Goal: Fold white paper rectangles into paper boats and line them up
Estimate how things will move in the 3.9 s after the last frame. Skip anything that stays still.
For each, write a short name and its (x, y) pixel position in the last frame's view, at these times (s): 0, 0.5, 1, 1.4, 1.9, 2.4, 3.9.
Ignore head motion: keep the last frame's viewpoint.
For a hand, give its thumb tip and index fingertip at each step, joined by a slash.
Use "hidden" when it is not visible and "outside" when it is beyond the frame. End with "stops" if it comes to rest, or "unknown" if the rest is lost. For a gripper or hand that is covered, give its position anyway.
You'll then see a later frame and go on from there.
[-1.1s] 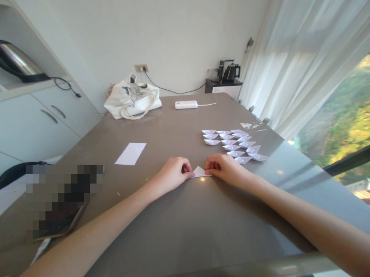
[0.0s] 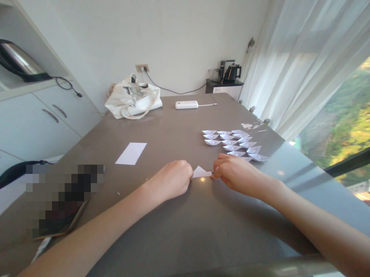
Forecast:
small folded white paper: (200, 172) (200, 173) (203, 173) (203, 169) (202, 165) (204, 163) (207, 172)
left hand: (185, 176)/(189, 182) (189, 172)/(189, 176) (200, 175)/(196, 178) (199, 172)/(200, 171) (201, 171)/(204, 169) (201, 170)/(204, 168) (207, 173)/(208, 167)
right hand: (222, 174)/(217, 182) (222, 174)/(215, 180) (222, 171)/(216, 177) (211, 169)/(213, 165) (202, 169)/(200, 158) (203, 169)/(200, 156) (206, 171)/(205, 157)

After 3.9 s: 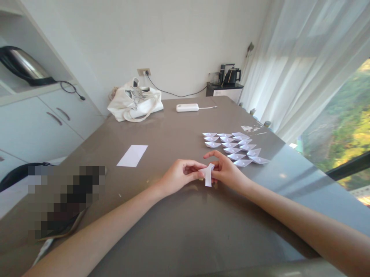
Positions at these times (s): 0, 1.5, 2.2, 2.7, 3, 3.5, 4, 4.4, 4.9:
small folded white paper: (208, 174) (204, 168) (205, 171) (204, 172) (205, 172) (204, 174) (202, 171) (201, 176) (205, 166)
left hand: (207, 175)/(208, 169) (202, 167)/(204, 164) (200, 171)/(199, 174) (200, 175)/(200, 177) (204, 168)/(203, 169) (206, 168)/(204, 174) (203, 165)/(201, 170) (202, 169)/(199, 173) (202, 164)/(204, 167)
right hand: (206, 173)/(205, 160) (203, 167)/(203, 169) (201, 171)/(203, 169) (203, 174)/(204, 173) (204, 169)/(206, 168) (203, 170)/(207, 168) (203, 166)/(206, 166) (202, 168)/(203, 171) (210, 155)/(211, 161)

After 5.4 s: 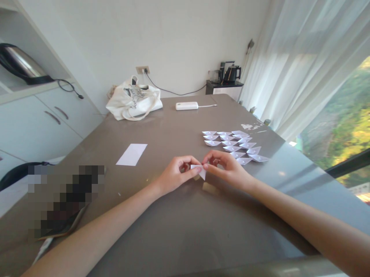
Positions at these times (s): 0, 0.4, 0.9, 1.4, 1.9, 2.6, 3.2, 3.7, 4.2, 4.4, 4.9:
left hand: (202, 168)/(201, 171) (200, 164)/(201, 165) (204, 167)/(202, 169) (203, 166)/(199, 170) (202, 166)/(201, 170) (205, 165)/(204, 161) (207, 170)/(205, 159) (201, 164)/(200, 158) (201, 162)/(199, 159) (199, 160)/(197, 157) (200, 163)/(196, 162)
right hand: (203, 166)/(204, 167) (207, 163)/(208, 165) (204, 167)/(204, 168) (205, 169)/(205, 171) (205, 171)/(206, 174) (204, 161)/(207, 166) (203, 165)/(204, 166) (202, 167)/(204, 167) (203, 167)/(205, 162) (202, 166)/(203, 168) (201, 168)/(204, 172)

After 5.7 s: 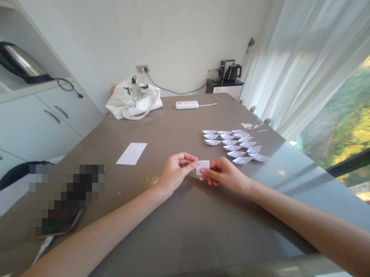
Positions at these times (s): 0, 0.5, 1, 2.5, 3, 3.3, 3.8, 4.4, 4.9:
small folded white paper: (202, 166) (203, 165) (204, 167) (199, 175) stops
left hand: (201, 163)/(197, 162) (203, 163)/(201, 167) (208, 166)/(208, 177) (199, 179)/(197, 179) (195, 174)/(191, 176) (194, 172)/(191, 175) (193, 170)/(190, 174) (193, 171)/(186, 172) (191, 172)/(187, 170)
right hand: (199, 171)/(204, 181) (199, 167)/(202, 179) (203, 162)/(209, 178) (203, 176)/(201, 179) (203, 172)/(205, 175) (204, 171)/(205, 173) (203, 168)/(206, 172) (203, 169)/(207, 167) (204, 169)/(207, 166)

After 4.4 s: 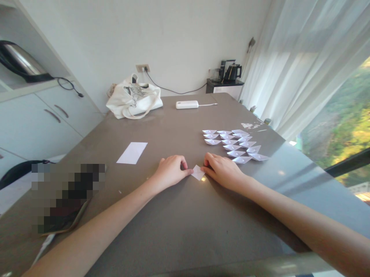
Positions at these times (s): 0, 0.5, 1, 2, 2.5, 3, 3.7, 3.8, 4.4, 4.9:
small folded white paper: (198, 173) (198, 172) (199, 173) (200, 173) (201, 166) (201, 172) stops
left hand: (193, 170)/(186, 171) (191, 171)/(187, 169) (193, 171)/(198, 170) (198, 172)/(197, 171) (199, 168)/(200, 168) (199, 175)/(195, 176) (197, 170)/(194, 174) stops
right hand: (203, 168)/(207, 166) (205, 168)/(207, 165) (210, 164)/(207, 164) (204, 170)/(203, 169) (207, 167)/(207, 169) (207, 174)/(205, 177) (208, 170)/(205, 174) (207, 170)/(205, 173) (207, 171)/(205, 171) (209, 176)/(207, 174)

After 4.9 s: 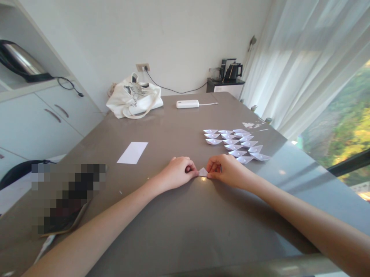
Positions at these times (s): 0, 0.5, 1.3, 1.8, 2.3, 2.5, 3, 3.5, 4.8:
small folded white paper: (203, 172) (202, 172) (203, 171) (204, 172) (205, 173) (206, 173) (203, 168) (204, 168) (201, 164)
left hand: (198, 172)/(196, 175) (198, 172)/(193, 174) (201, 174)/(203, 174) (198, 175)/(201, 178) (199, 177)/(201, 178) (206, 176)/(201, 176) (204, 171)/(200, 168) (203, 164)/(203, 169) (205, 168)/(205, 168)
right hand: (210, 176)/(208, 174) (210, 175)/(208, 174) (207, 175)/(204, 175) (219, 176)/(209, 178) (225, 176)/(214, 180) (223, 174)/(213, 177) (208, 166)/(207, 168) (207, 163)/(207, 167) (204, 162)/(204, 160)

